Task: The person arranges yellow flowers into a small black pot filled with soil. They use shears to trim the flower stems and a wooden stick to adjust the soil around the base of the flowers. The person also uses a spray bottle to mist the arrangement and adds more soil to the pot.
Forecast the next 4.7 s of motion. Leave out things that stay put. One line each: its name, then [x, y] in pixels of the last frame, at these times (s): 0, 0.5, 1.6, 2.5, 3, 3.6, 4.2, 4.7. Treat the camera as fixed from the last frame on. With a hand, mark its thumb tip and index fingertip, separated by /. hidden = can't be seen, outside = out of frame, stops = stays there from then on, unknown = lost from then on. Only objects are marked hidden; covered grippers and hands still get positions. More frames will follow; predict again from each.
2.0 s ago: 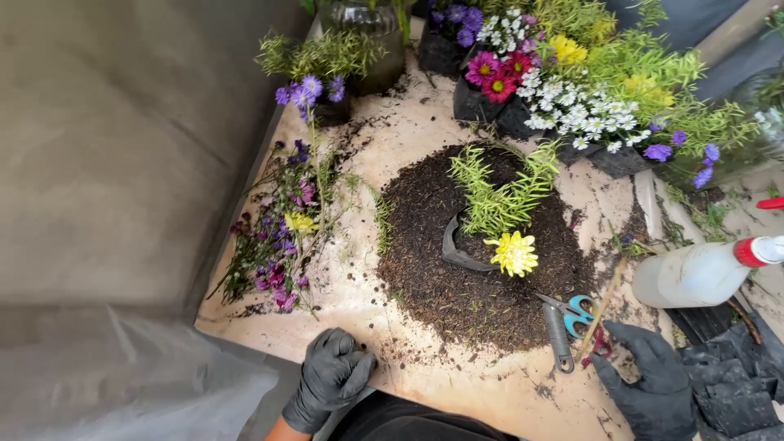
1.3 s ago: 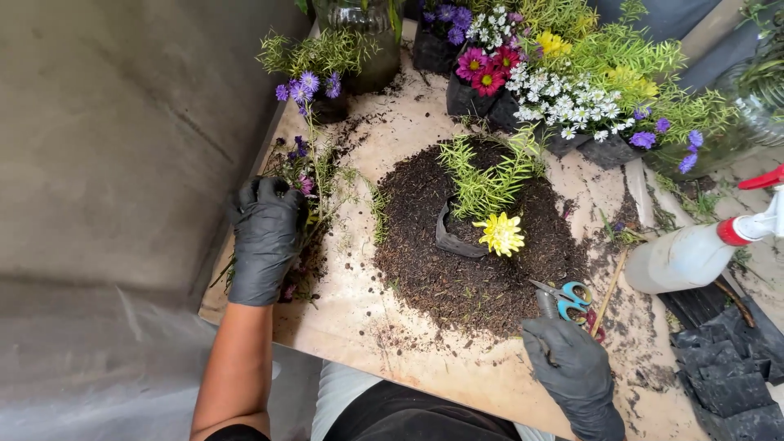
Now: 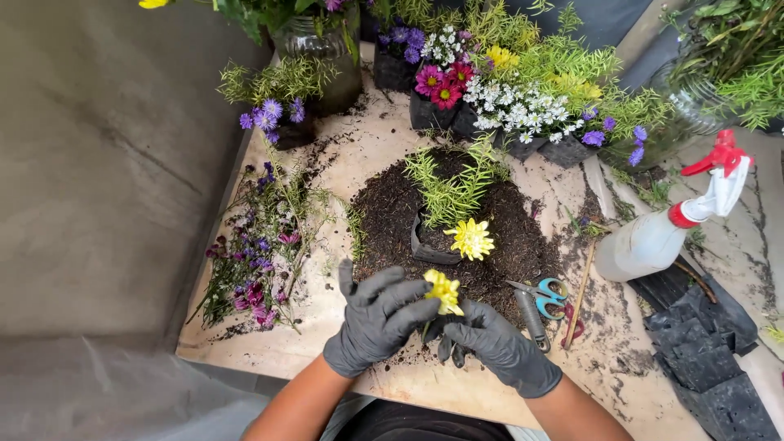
yellow chrysanthemum flower with short stem: [442, 293] [475, 307] [476, 344] [480, 297] [486, 330] [450, 320] [445, 312] [448, 303]
left hand: [431, 302]/[438, 298] [454, 326]/[448, 305] [463, 323]/[466, 303] [472, 327]/[472, 295] [463, 329]/[469, 291] [460, 321]/[454, 304] [445, 330]/[457, 313] [436, 314]/[439, 290]
right hand: [445, 331]/[431, 326] [456, 327]/[453, 305] [497, 320]/[502, 311] [490, 309]/[495, 294] [500, 310]/[498, 307] [468, 313]/[455, 304] [491, 360]/[501, 381] [542, 403]/[488, 390]

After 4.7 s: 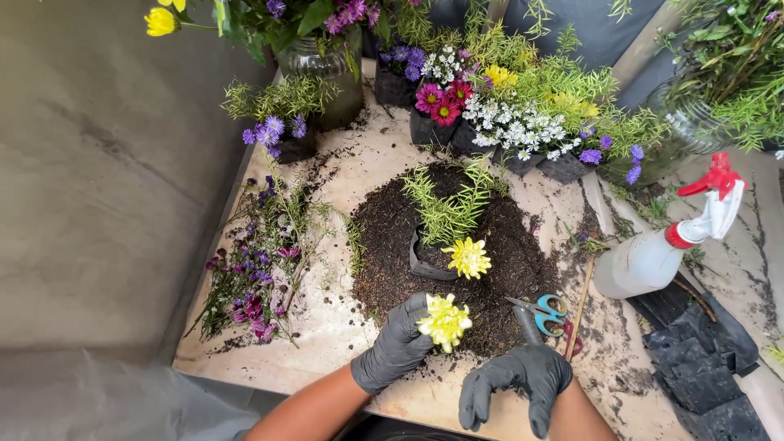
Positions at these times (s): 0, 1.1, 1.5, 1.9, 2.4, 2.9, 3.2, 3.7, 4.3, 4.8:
yellow chrysanthemum flower with short stem: [445, 322] [468, 328] [458, 320] [462, 321] [458, 319] [459, 317] [462, 320] [460, 321] [463, 327] [456, 316]
left hand: [432, 333]/[435, 309] [456, 339]/[453, 309] [458, 337]/[461, 311] [452, 331]/[455, 326] [457, 337]/[460, 315] [459, 335]/[461, 313] [452, 333]/[455, 322] [452, 335]/[457, 310] stops
right hand: [538, 429]/[484, 413] [491, 331]/[500, 321] [475, 344]/[489, 335] [479, 331]/[488, 324] [476, 341]/[478, 336] [485, 337]/[491, 330] [479, 343]/[487, 329] [471, 340]/[480, 334] [473, 344]/[483, 326] [471, 338]/[473, 331]

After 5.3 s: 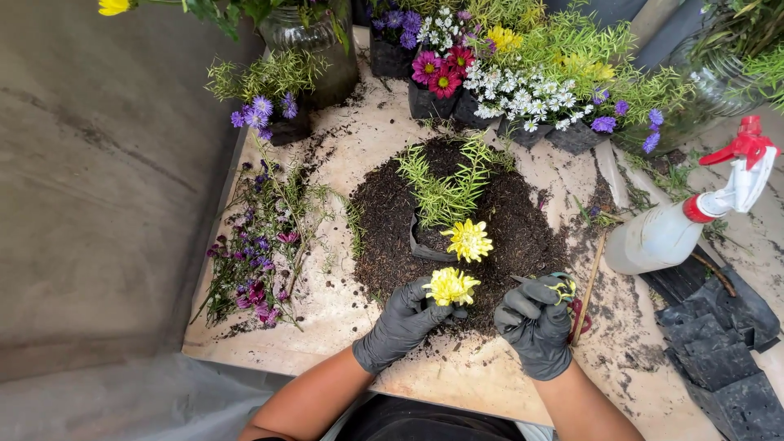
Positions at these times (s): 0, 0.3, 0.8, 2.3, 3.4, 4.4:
yellow chrysanthemum flower with short stem: [451, 287] [450, 286] [461, 293] [457, 290] [464, 299] [468, 302]
left hand: [450, 308]/[456, 291] [448, 308]/[455, 292] [454, 312]/[445, 278] [450, 307]/[455, 285] [451, 313]/[449, 286] [451, 310]/[453, 293]
right hand: [561, 305]/[562, 287] [579, 289]/[559, 290] [476, 323]/[495, 305] [485, 316]/[495, 311] [475, 329]/[488, 325] [493, 315]/[498, 296]

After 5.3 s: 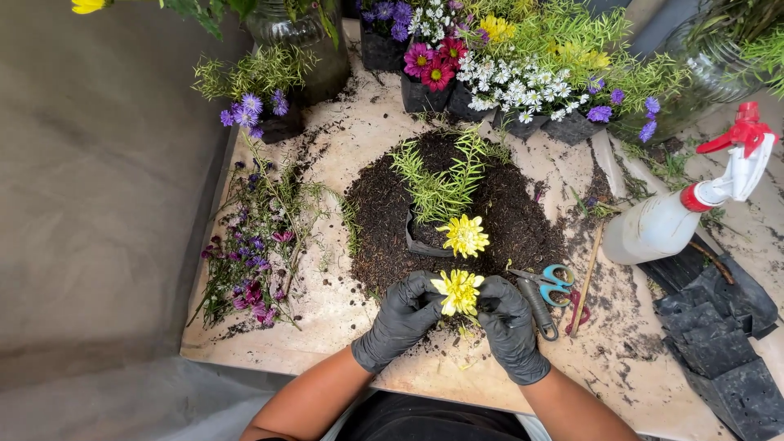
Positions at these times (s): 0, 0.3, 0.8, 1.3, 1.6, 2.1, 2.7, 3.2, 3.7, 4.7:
left hand: [447, 298]/[446, 288] [450, 300]/[447, 283] [443, 298]/[431, 271] [452, 305]/[450, 295] [456, 303]/[455, 295] [451, 305]/[448, 285] [446, 301]/[439, 279] [444, 296]/[437, 284] [445, 298]/[436, 288] [440, 303]/[435, 278]
right hand: [483, 312]/[485, 289] [478, 311]/[482, 297] [475, 317]/[470, 312] [475, 317]/[490, 292] [473, 321]/[489, 307] [468, 320]/[485, 307] [473, 301]/[474, 298] [551, 281]/[546, 267] [451, 317]/[437, 289] [534, 319]/[522, 308]

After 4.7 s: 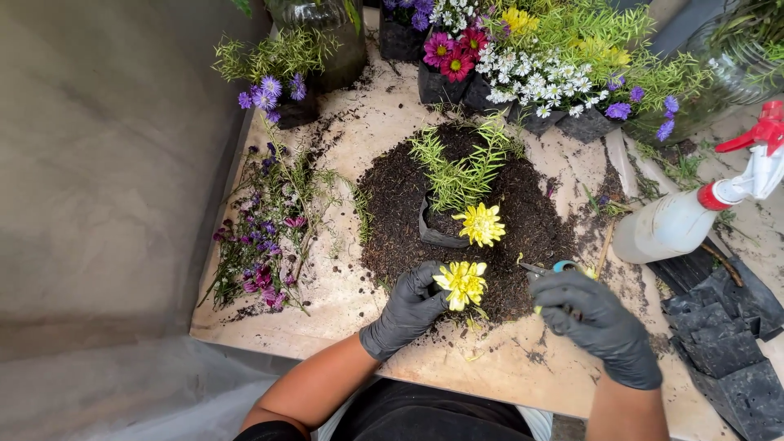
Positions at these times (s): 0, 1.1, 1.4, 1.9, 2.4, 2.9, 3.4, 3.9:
yellow chrysanthemum flower with short stem: [462, 284] [466, 287] [466, 287] [479, 292] [487, 300] [478, 279] [483, 285] [468, 290]
left hand: [454, 294]/[451, 269] [458, 288]/[455, 277] [455, 289]/[454, 278] [467, 293]/[466, 284] [468, 299]/[466, 293] [462, 295]/[460, 284] [467, 303]/[466, 290] [459, 303]/[453, 267]
right hand: [548, 313]/[537, 302] [530, 266]/[532, 262] [540, 286]/[545, 280] [511, 302]/[502, 262] [513, 292]/[509, 255] [484, 315]/[505, 286] [483, 299]/[493, 289] [487, 300]/[476, 292]

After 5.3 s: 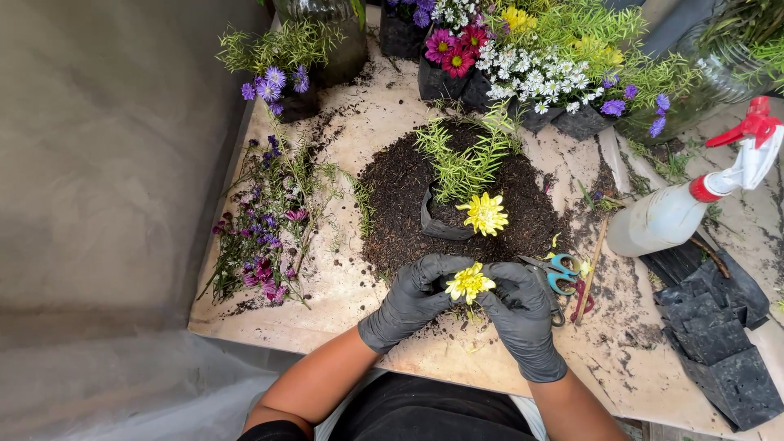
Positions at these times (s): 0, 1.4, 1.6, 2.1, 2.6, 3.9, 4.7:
yellow chrysanthemum flower with short stem: [469, 283] [463, 208] [468, 209] [472, 208] [472, 204] [471, 206] [458, 203]
left hand: [467, 294]/[466, 263] [457, 214]/[455, 198] [454, 215]/[455, 197] [465, 213]/[470, 198] [459, 208]/[469, 194] [460, 211]/[467, 196] [459, 215]/[449, 174]
right hand: [481, 292]/[492, 271] [482, 228]/[488, 206] [485, 228]/[491, 208] [488, 229]/[493, 209] stops

